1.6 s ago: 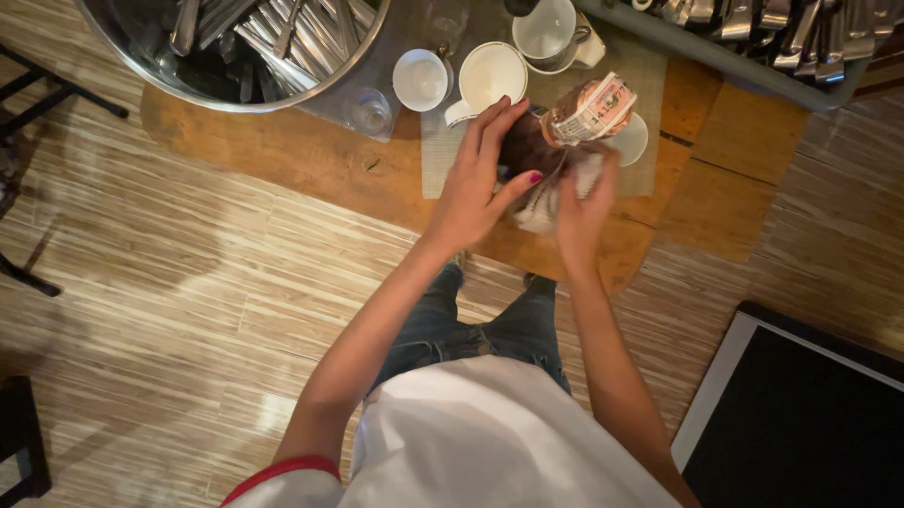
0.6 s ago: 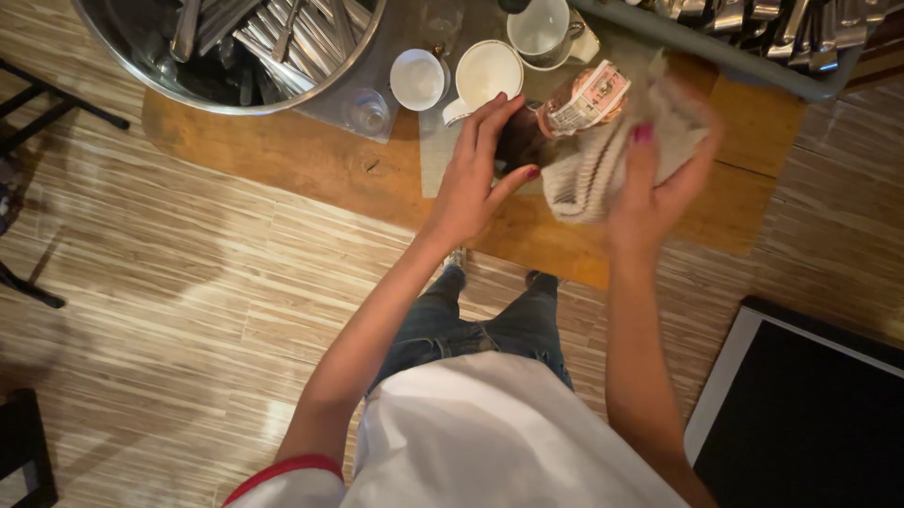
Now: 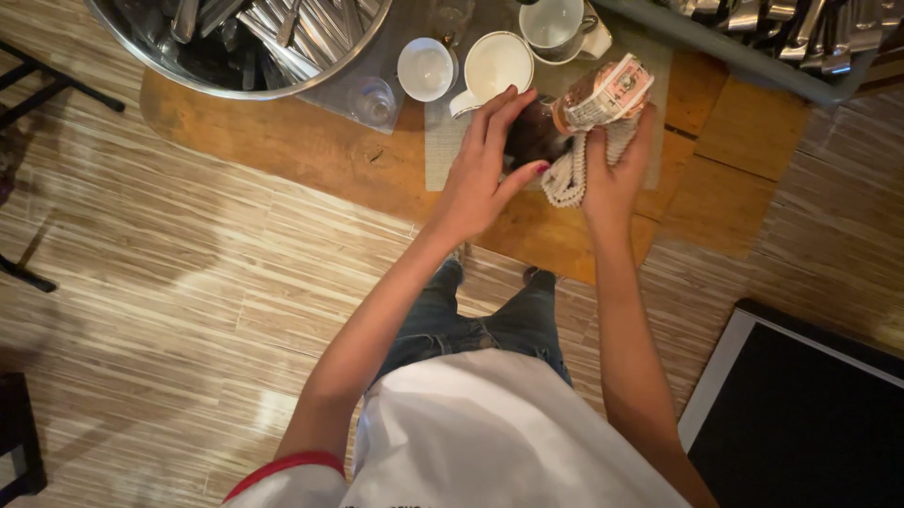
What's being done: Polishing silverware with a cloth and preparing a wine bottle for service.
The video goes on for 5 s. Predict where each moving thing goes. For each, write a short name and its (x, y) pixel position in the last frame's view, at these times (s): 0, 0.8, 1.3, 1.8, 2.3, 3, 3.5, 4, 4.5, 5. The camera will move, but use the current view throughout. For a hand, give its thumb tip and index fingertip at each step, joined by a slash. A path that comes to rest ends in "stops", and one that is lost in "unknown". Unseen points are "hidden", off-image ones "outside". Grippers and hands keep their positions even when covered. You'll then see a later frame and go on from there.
beige ribbed cloth: (573, 169) (568, 176) (583, 201) (690, 159) (649, 116) (642, 123) (660, 124) (582, 174) (586, 161) (628, 138)
wine bottle with rose-gold foil: (555, 121) (553, 123) (558, 120) (558, 130) (596, 105) (602, 112) (597, 104) (598, 108) (572, 121) (566, 120)
left hand: (543, 164)/(527, 92) (541, 166)/(526, 92) (545, 163)/(527, 90) (535, 178)/(540, 109) (592, 121)/(596, 61) (603, 113)/(606, 5) (600, 106)/(628, 16) (594, 110)/(638, 65) (578, 146)/(576, 78) (568, 147)/(564, 88)
right hand: (597, 131)/(634, 93) (594, 129)/(631, 91) (594, 186)/(604, 154) (711, 159)/(812, 109) (648, 123)/(677, 58) (646, 116)/(672, 55) (679, 127)/(729, 72) (596, 127)/(634, 74) (583, 145)/(601, 103) (655, 122)/(675, 58)

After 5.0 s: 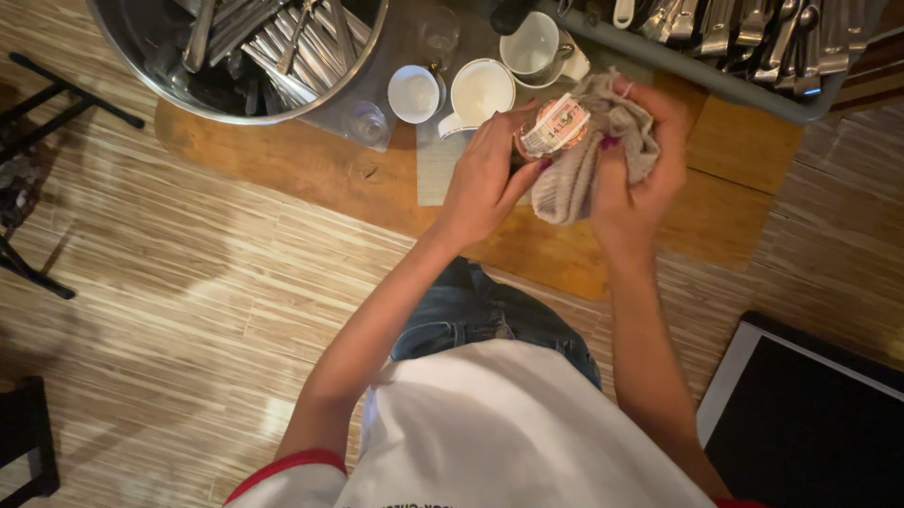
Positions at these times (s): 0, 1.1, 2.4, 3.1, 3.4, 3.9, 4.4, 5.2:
beige ribbed cloth: (590, 158) (546, 186) (531, 214) (538, 201) (537, 209) (534, 255) (521, 225) (861, 296)
wine bottle with rose-gold foil: (537, 141) (524, 157) (518, 160) (521, 171) (516, 173) (518, 180) (525, 160) (834, 204)
left hand: (539, 166)/(532, 113) (520, 202)/(501, 118) (523, 199)/(491, 122) (515, 193)/(507, 140) (512, 194)/(505, 143) (507, 201)/(501, 144) (499, 201)/(503, 124) (777, 270)/(793, 180)
right hand: (615, 144)/(627, 87) (538, 135)/(545, 102) (545, 168)/(543, 144) (554, 160)/(558, 128) (570, 154)/(564, 121) (509, 205)/(505, 156) (506, 177)/(516, 149) (840, 229)/(854, 204)

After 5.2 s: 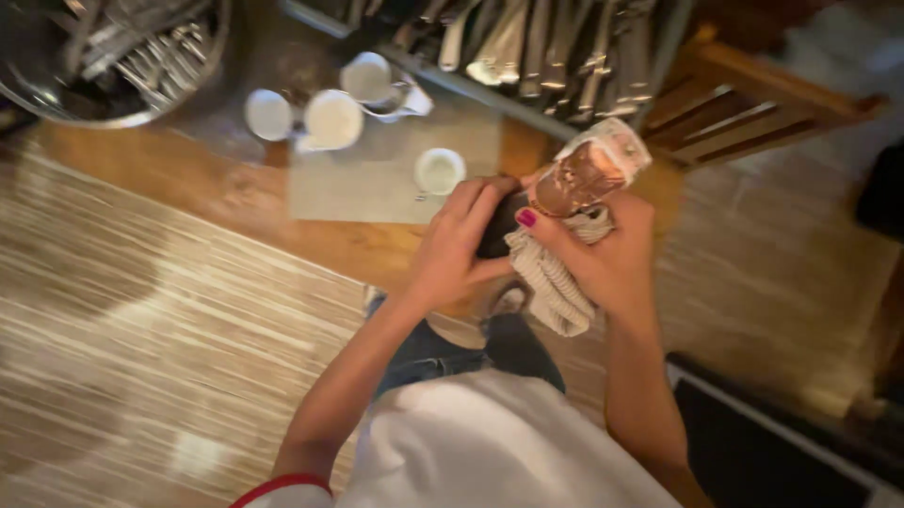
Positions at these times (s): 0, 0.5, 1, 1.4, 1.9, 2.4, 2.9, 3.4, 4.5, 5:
beige ribbed cloth: (551, 275) (694, 275) (782, 113) outside outside outside outside outside outside outside
wine bottle with rose-gold foil: (544, 202) (694, 205) (782, 21) outside outside outside outside outside outside outside
left hand: (521, 262)/(512, 181) (662, 254)/(659, 188) (729, 76)/outside outside outside outside outside outside outside outside
right hand: (529, 217)/(538, 197) (676, 221)/(686, 196) (752, 47)/(765, 11) outside outside outside outside outside outside outside

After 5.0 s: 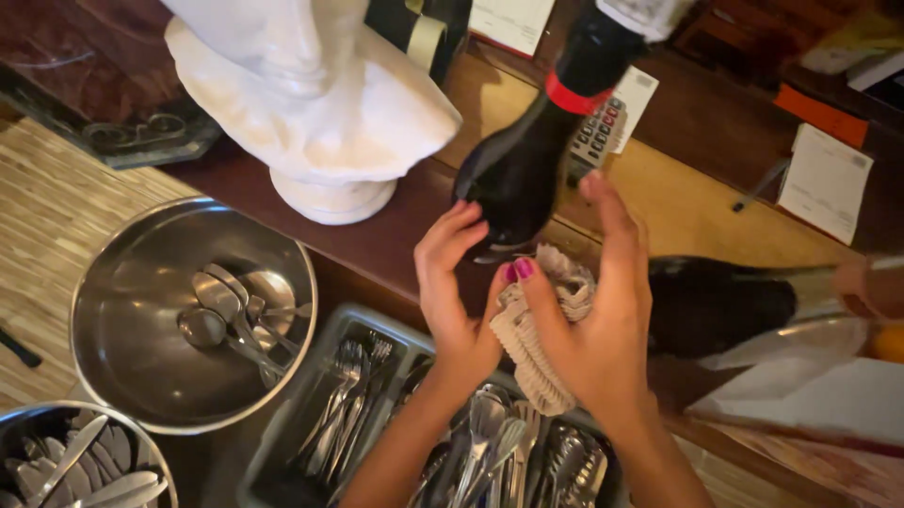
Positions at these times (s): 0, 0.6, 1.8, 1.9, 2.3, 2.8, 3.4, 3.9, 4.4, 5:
beige ribbed cloth: (537, 332) (537, 321) (556, 440) (573, 496) outside outside outside outside outside outside
dark wine bottle with red neck band: (540, 148) (551, 195) (565, 318) (571, 358) outside outside outside outside outside outside
left hand: (505, 261)/(478, 225) (529, 248)/(488, 177) (559, 372)/(516, 291) (567, 410)/(523, 328) outside/(550, 492) outside outside outside outside outside
right hand: (537, 265)/(594, 182) (536, 247)/(585, 198) (536, 338)/(561, 304) (541, 388)/(565, 339) outside/(587, 504) outside outside outside outside outside

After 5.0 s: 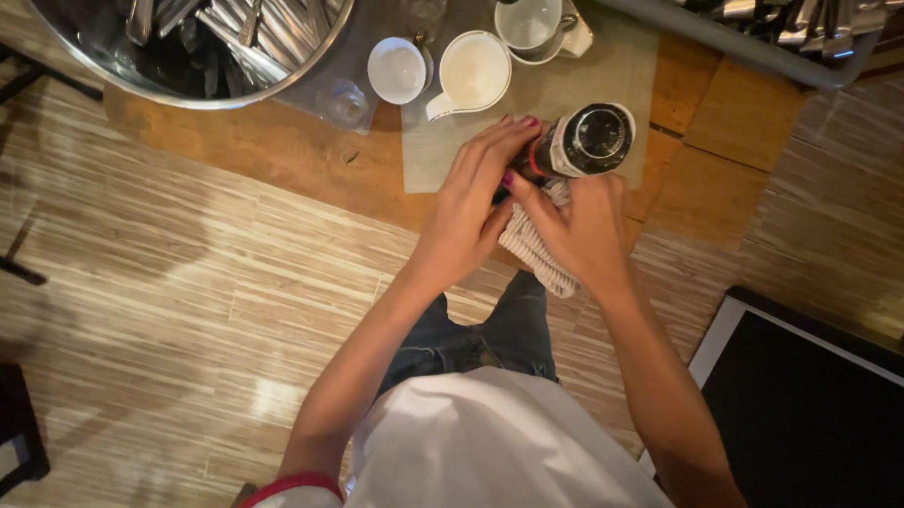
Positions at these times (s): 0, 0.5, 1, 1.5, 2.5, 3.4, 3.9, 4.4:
beige ribbed cloth: (537, 247) (531, 224) (536, 256) (580, 299) (605, 192) (589, 149) (589, 136) (590, 116)
dark wine bottle with red neck band: (531, 161) (532, 137) (524, 134) (524, 134) (524, 134) (545, 121) (550, 114) (550, 111)
left hand: (509, 200)/(528, 126) (508, 177)/(529, 106) (500, 201)/(497, 177) (550, 288)/(545, 274) (520, 254)/(505, 208) (553, 149)/(540, 70) (552, 147)/(532, 60) (554, 148)/(542, 79)
right hand: (511, 179)/(524, 153) (513, 152)/(527, 126) (549, 194)/(585, 179) (605, 285)/(638, 256) (580, 215)/(639, 175) (573, 146)/(578, 108) (576, 116)/(580, 96) (582, 110)/(564, 99)

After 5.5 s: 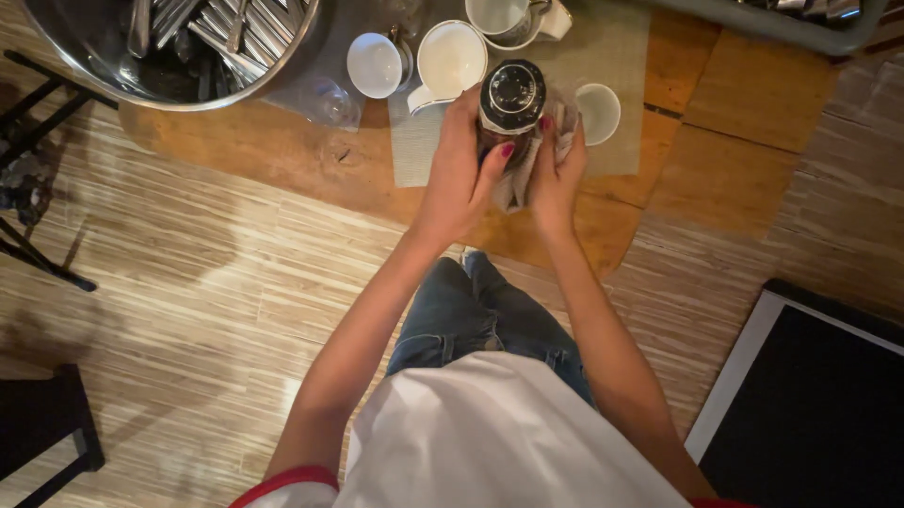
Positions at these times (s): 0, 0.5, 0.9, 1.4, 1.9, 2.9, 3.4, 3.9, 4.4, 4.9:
beige ribbed cloth: (544, 152) (563, 98) (524, 166) (580, 114) (516, 171) (564, 103) (529, 161) (525, 163) (507, 169) (521, 173)
dark wine bottle with red neck band: (506, 130) (494, 131) (491, 136) (487, 135) (489, 141) (488, 129) stops
left hand: (504, 144)/(485, 88) (502, 159)/(478, 110) (473, 165)/(466, 103) (508, 153)/(475, 116) (472, 176)/(467, 105) (466, 164)/(470, 101) (481, 160)/(482, 98) (491, 158)/(466, 95) (468, 165)/(469, 106) (475, 161)/(467, 100)
right hand: (547, 121)/(555, 101) (584, 105)/(596, 75) (534, 121)/(549, 88) (587, 122)/(612, 88) (526, 133)/(534, 99) (571, 101)/(586, 66) (534, 138)/(563, 107) (539, 114)/(554, 78) (515, 142)/(542, 102) (538, 119)/(555, 88)

